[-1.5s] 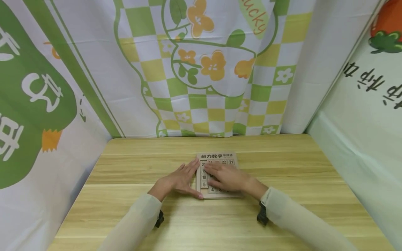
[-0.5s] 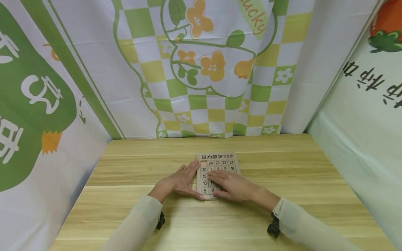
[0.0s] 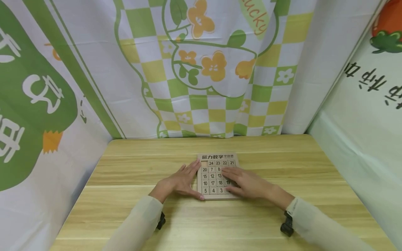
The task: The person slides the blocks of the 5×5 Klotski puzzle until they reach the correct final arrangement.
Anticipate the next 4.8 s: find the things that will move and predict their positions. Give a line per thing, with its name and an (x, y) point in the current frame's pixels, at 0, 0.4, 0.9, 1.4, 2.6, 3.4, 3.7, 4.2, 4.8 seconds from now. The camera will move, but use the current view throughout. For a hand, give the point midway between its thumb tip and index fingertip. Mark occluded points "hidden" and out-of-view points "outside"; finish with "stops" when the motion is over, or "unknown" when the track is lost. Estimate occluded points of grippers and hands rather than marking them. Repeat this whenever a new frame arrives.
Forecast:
right hand: (226, 179) (235, 174) (231, 173) (227, 173) (237, 183) (241, 200) (241, 199) (240, 195) (239, 191)

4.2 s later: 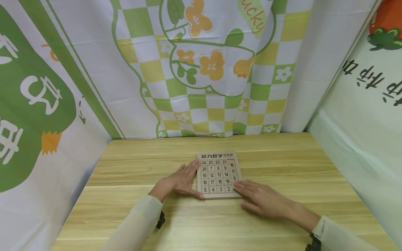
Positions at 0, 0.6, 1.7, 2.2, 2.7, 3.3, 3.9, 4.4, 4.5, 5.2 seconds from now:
right hand: (240, 194) (239, 190) (224, 196) (214, 198) (216, 198) (222, 198) (220, 188) (212, 178) (210, 177) (207, 175)

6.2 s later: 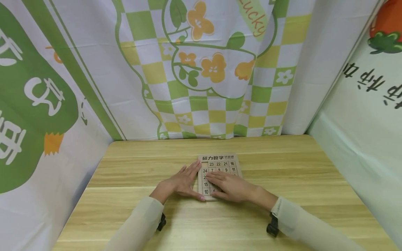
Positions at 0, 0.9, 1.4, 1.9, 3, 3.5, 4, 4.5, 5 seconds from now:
wooden number tile 2: hidden (238, 191) (238, 191) (238, 191) (238, 191) (238, 191) (237, 187) (236, 183) (236, 183)
right hand: (212, 184) (235, 172) (232, 172) (229, 172) (237, 179) (242, 191) (242, 200) (240, 191) (240, 192)

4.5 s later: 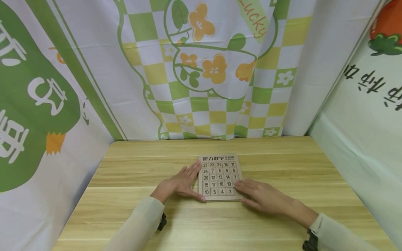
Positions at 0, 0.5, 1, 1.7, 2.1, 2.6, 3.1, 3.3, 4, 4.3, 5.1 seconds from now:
right hand: (240, 192) (240, 192) (236, 195) (218, 201) (214, 203) (226, 202) (226, 201) (225, 199) (217, 182) (212, 177) (210, 184)

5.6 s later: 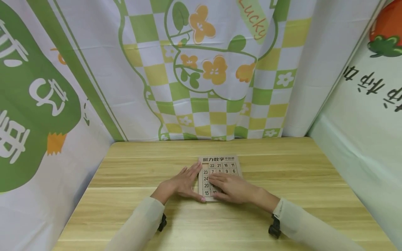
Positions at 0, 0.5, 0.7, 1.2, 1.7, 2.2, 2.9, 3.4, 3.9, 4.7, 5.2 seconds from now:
wooden number tile 3: hidden hidden hidden (238, 192) (238, 192) (238, 192) (238, 192) (238, 192) (237, 189) (236, 184) hidden
right hand: (213, 186) (227, 180) (233, 177) (237, 173) (234, 173) (230, 173) (238, 178) (242, 192) (242, 201) (240, 191) (238, 193)

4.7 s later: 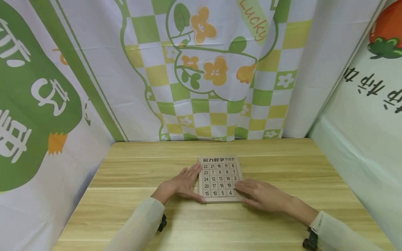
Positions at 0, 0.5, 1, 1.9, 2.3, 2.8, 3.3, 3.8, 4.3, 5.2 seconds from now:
wooden number tile 15: (207, 193) (207, 193) (207, 193) (207, 193) (215, 193) (215, 194) (215, 194) (215, 194) (215, 194) hidden
right hand: (240, 192) (238, 193) (228, 198) (216, 203) (224, 202) (223, 201) (222, 193) (216, 180) (209, 176) (212, 186)

